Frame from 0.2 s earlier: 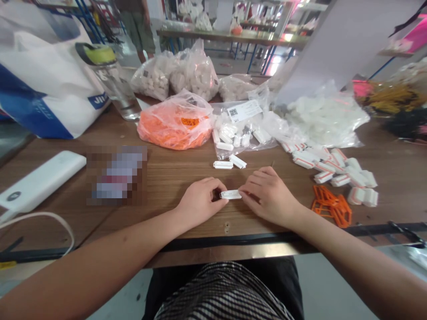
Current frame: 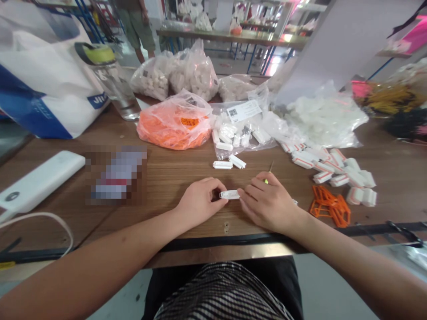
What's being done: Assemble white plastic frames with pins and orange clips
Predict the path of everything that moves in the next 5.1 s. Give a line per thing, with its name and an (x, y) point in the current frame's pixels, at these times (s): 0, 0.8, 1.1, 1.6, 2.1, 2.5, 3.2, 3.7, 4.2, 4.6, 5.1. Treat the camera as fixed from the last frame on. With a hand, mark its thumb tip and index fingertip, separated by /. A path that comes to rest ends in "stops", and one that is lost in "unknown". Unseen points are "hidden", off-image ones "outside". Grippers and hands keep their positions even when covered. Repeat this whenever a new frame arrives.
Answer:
right hand: (243, 196)/(242, 199) (301, 196)/(299, 203) (297, 199)/(295, 205) (303, 197)/(301, 202) unknown

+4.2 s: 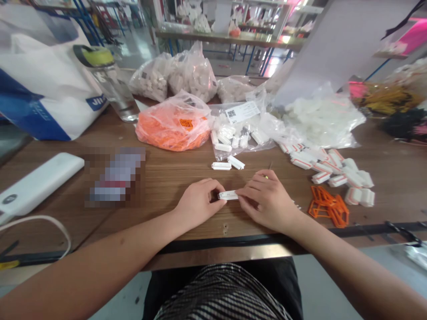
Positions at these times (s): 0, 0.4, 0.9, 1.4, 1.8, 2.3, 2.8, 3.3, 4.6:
right hand: (241, 194)/(237, 199) (271, 188)/(266, 191) (288, 196)/(286, 202) (288, 195)/(287, 202) (291, 195)/(292, 201) (292, 193)/(291, 197) (289, 194)/(291, 202) (291, 195)/(289, 200) (292, 191)/(289, 194)

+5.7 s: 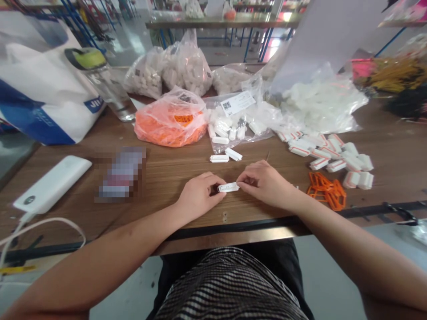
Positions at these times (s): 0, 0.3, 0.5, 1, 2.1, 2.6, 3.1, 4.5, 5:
right hand: (239, 182)/(240, 187) (238, 182)/(241, 189) (238, 186)/(242, 193) (283, 174)/(281, 179) (291, 180)/(289, 185) (290, 182)/(289, 186) (293, 182)/(291, 187) (283, 179)/(282, 184) (238, 183)/(240, 188)

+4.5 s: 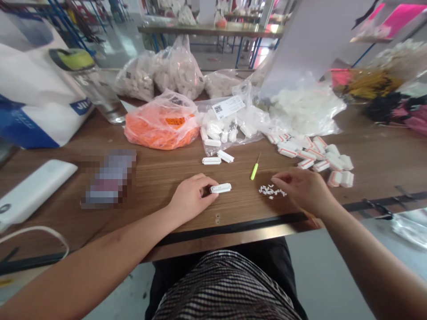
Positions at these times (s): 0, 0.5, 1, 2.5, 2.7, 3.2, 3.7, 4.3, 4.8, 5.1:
green-handled awl: (256, 168) (256, 168) (256, 168) (256, 168) (256, 168) (256, 168) (256, 168) (252, 170) (238, 161) (235, 168)
right hand: (272, 180)/(271, 184) (230, 185)/(231, 190) (231, 188)/(227, 191) (248, 181)/(248, 186) (228, 185)/(228, 190) (228, 186)/(230, 191) (229, 191)/(229, 195) (259, 168)/(257, 172) (232, 159)/(231, 165) (229, 163)/(228, 175)

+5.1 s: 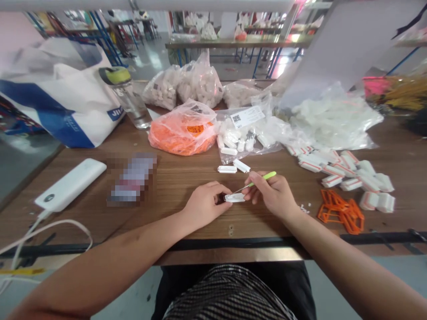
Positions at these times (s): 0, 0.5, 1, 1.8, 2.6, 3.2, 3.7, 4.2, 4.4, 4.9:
green-handled awl: (258, 180) (256, 180) (250, 194) (254, 184) (255, 184) (253, 189) (256, 185) stops
right hand: (248, 173)/(246, 185) (249, 173)/(246, 186) (241, 188)/(242, 202) (247, 176)/(244, 189) (248, 177)/(244, 191) (245, 184)/(242, 198) (248, 178)/(244, 193) stops

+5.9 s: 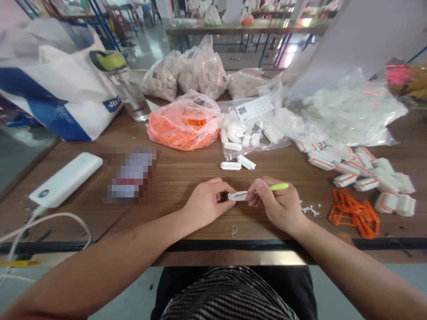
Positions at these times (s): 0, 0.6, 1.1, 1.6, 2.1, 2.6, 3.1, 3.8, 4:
right hand: (256, 182)/(249, 197) (255, 178)/(250, 193) (256, 176)/(250, 192) (256, 175)/(250, 191) (259, 172)/(253, 189) (257, 173)/(251, 189) (257, 173)/(250, 189) (251, 178)/(248, 194) (250, 186)/(249, 200)

